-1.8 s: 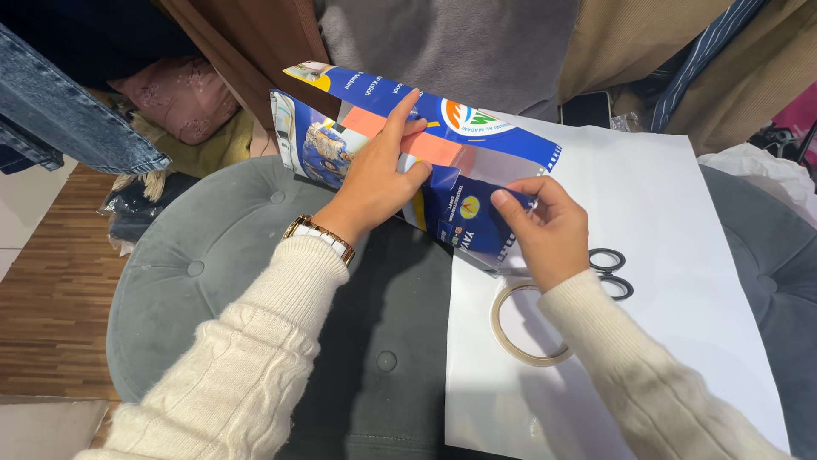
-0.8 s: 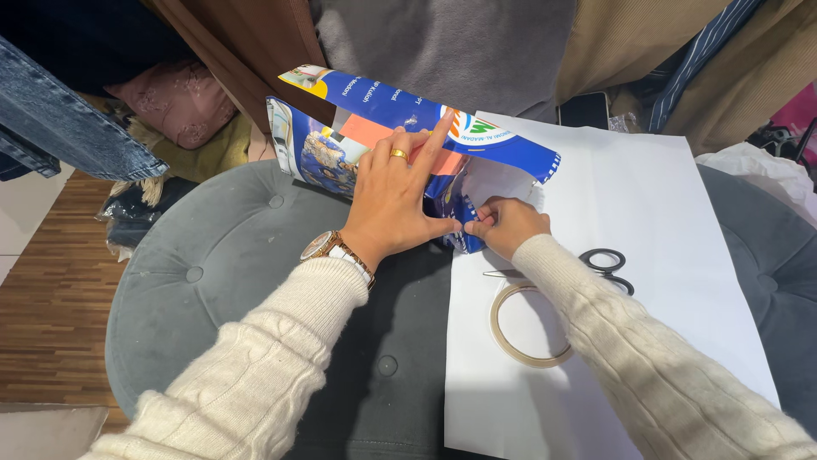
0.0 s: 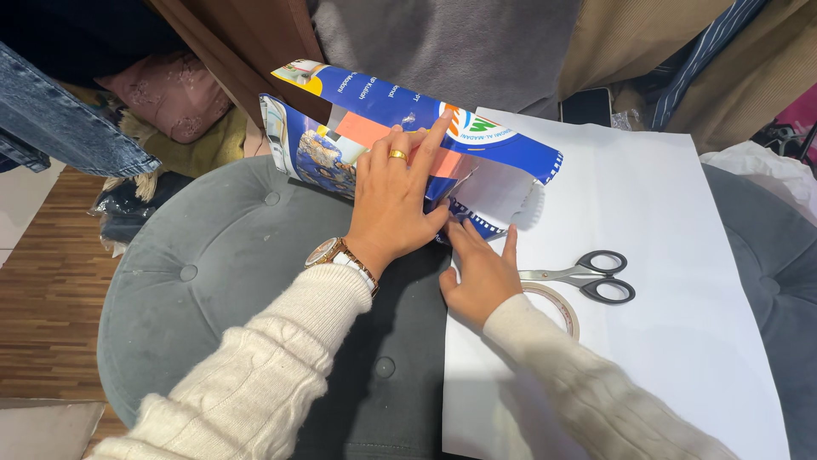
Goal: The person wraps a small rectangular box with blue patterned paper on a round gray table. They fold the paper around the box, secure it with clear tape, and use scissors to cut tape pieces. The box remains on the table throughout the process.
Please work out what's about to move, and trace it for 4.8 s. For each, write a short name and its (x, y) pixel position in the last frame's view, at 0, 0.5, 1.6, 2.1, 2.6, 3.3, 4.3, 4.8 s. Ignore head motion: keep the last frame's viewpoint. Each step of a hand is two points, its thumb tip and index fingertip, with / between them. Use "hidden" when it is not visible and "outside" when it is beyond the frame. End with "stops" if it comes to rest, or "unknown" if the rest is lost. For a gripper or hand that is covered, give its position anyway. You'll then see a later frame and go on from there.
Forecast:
left hand: (443, 206)/(446, 115) (452, 185)/(446, 101) (455, 176)/(436, 93) (449, 188)/(437, 97) (450, 159)/(456, 113) (453, 168)/(439, 126) (442, 204)/(446, 132) (438, 209)/(444, 115)
right hand: (450, 272)/(448, 216) (497, 180)/(493, 172) (533, 182)/(517, 174) (485, 214)/(492, 163) (509, 173)/(483, 139) (483, 195)/(500, 163) (483, 234)/(481, 245) (444, 259)/(467, 220)

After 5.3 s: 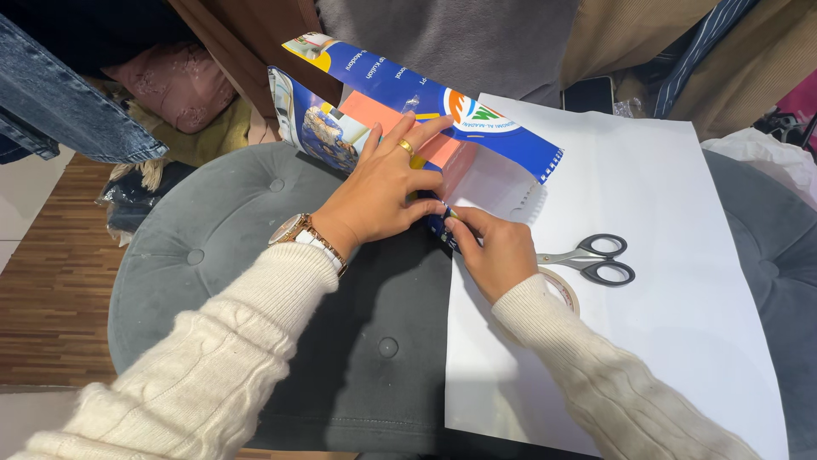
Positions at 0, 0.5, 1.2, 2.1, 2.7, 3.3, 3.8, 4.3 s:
small pink rectangular box: (401, 130) (401, 127) (400, 121) (400, 121) (401, 121) (401, 119) (397, 114) (393, 115)
left hand: (440, 215)/(432, 203) (446, 211)/(436, 200) (482, 107)/(491, 97) (483, 122)/(488, 115) (487, 120)/(492, 114) (488, 119)/(493, 115) (474, 69)/(481, 27) (333, 111)/(341, 91)
right hand: (450, 223)/(453, 217) (468, 240)/(471, 244) (488, 128)/(493, 109) (502, 149)/(506, 143) (507, 151)/(513, 155) (508, 152)/(512, 157) (507, 150)/(514, 159) (401, 74)/(375, 57)

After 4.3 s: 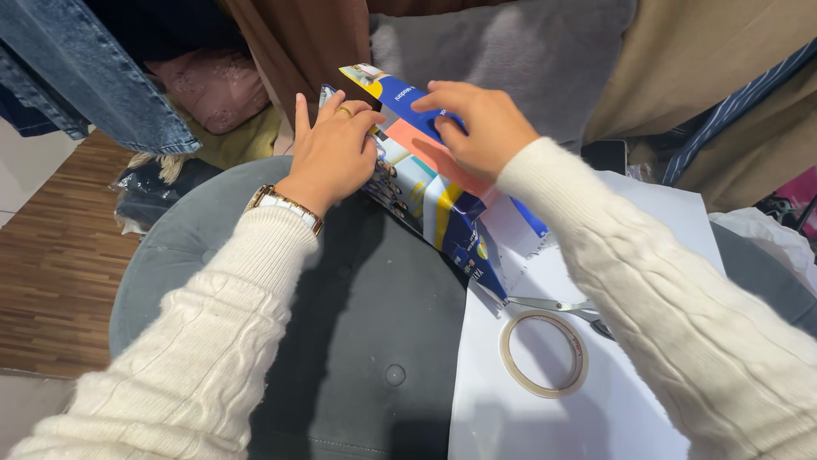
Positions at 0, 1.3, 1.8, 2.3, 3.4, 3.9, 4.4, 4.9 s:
left hand: (371, 142)/(381, 125) (392, 145)/(395, 137) (384, 140)/(382, 126) (393, 135)/(395, 128) (367, 151)/(365, 147) (366, 151)/(365, 153) (383, 159)/(363, 162) (389, 160)/(374, 159)
right hand: (444, 121)/(422, 102) (443, 148)/(431, 130) (443, 145)/(431, 129) (444, 148)/(432, 132) (440, 149)/(427, 132) (442, 151)/(430, 135) stops

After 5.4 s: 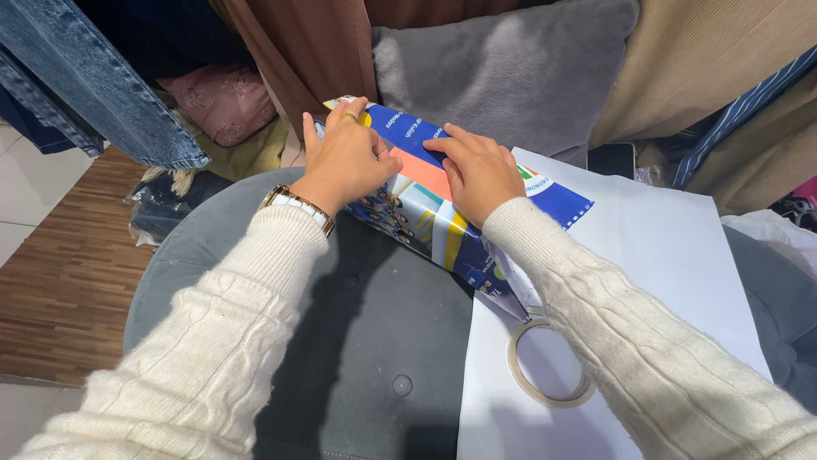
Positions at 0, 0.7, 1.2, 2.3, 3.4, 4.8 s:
blue patterned wrapping paper: (437, 194) (435, 194) (440, 203) (434, 202) (400, 199) (388, 183)
small pink rectangular box: (428, 172) (420, 164) (418, 173) (411, 170) (389, 179) (399, 169)
left hand: (398, 167)/(379, 169) (393, 153)/(386, 158) (391, 165)/(382, 173) (376, 167)/(373, 166) (330, 169)/(307, 149) (443, 222)/(426, 149)
right hand: (444, 162)/(430, 148) (437, 153)/(430, 134) (414, 160)/(414, 154) (420, 164)/(412, 149) (462, 201)/(453, 176) (474, 174)/(471, 173)

